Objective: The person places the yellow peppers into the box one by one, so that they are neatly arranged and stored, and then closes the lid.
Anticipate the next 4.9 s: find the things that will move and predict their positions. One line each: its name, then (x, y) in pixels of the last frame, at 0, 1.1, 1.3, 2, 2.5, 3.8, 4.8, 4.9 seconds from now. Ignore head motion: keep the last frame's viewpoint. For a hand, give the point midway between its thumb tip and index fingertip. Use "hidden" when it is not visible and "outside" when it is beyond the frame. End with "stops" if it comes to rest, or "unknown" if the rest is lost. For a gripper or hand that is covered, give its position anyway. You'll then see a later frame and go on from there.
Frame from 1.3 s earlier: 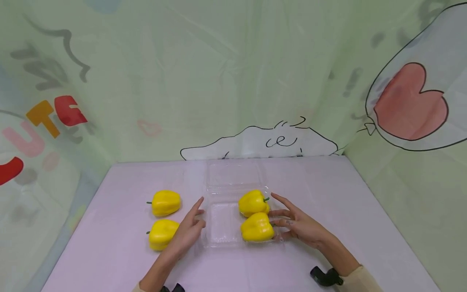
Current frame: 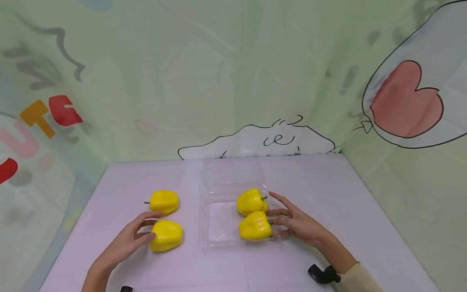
yellow bell pepper: (167, 235) (167, 235) (167, 236) (169, 234) (174, 227) (219, 225) (224, 225) (224, 225)
left hand: (172, 222) (174, 228) (174, 228) (175, 227) (179, 219) (226, 219) (232, 220) (232, 220)

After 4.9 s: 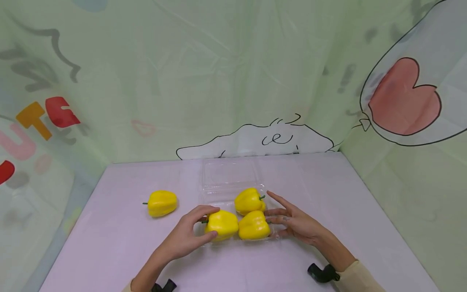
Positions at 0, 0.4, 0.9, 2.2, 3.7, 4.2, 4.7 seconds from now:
left hand: (231, 220) (230, 221) (230, 222) (229, 225) (230, 225) (228, 220) (186, 195)

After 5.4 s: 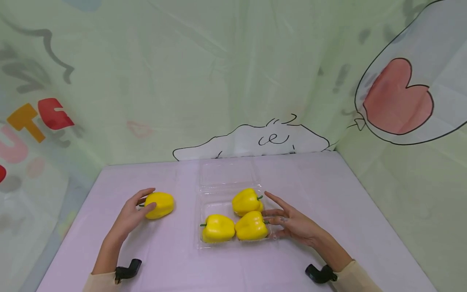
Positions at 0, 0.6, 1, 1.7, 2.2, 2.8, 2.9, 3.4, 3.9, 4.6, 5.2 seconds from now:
yellow bell pepper: (159, 205) (159, 205) (159, 205) (164, 202) (176, 198) (191, 202) (194, 202) (204, 202) (208, 202) (214, 201) (216, 202)
left hand: (167, 196) (169, 197) (169, 197) (173, 194) (184, 192) (200, 196) (202, 196) (212, 196) (217, 196) (223, 196) (227, 197)

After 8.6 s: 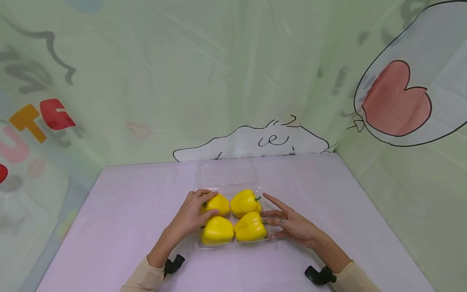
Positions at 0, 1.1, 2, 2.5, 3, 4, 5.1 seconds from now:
left hand: (229, 202) (228, 201) (229, 202) (216, 187) (208, 178) stops

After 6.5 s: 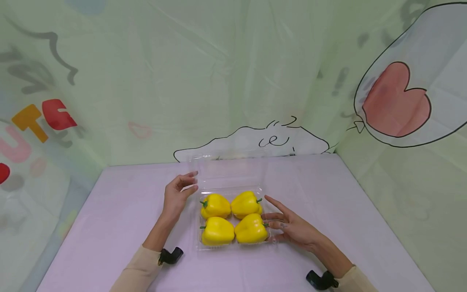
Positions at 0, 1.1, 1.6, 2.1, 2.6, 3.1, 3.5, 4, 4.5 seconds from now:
clear plastic box with hinged lid: (232, 206) (234, 217) stops
left hand: (207, 183) (206, 212) (209, 221) (208, 223) (209, 236) (208, 248) stops
right hand: (276, 210) (279, 210) (279, 210) (278, 210) (279, 225) (283, 241) stops

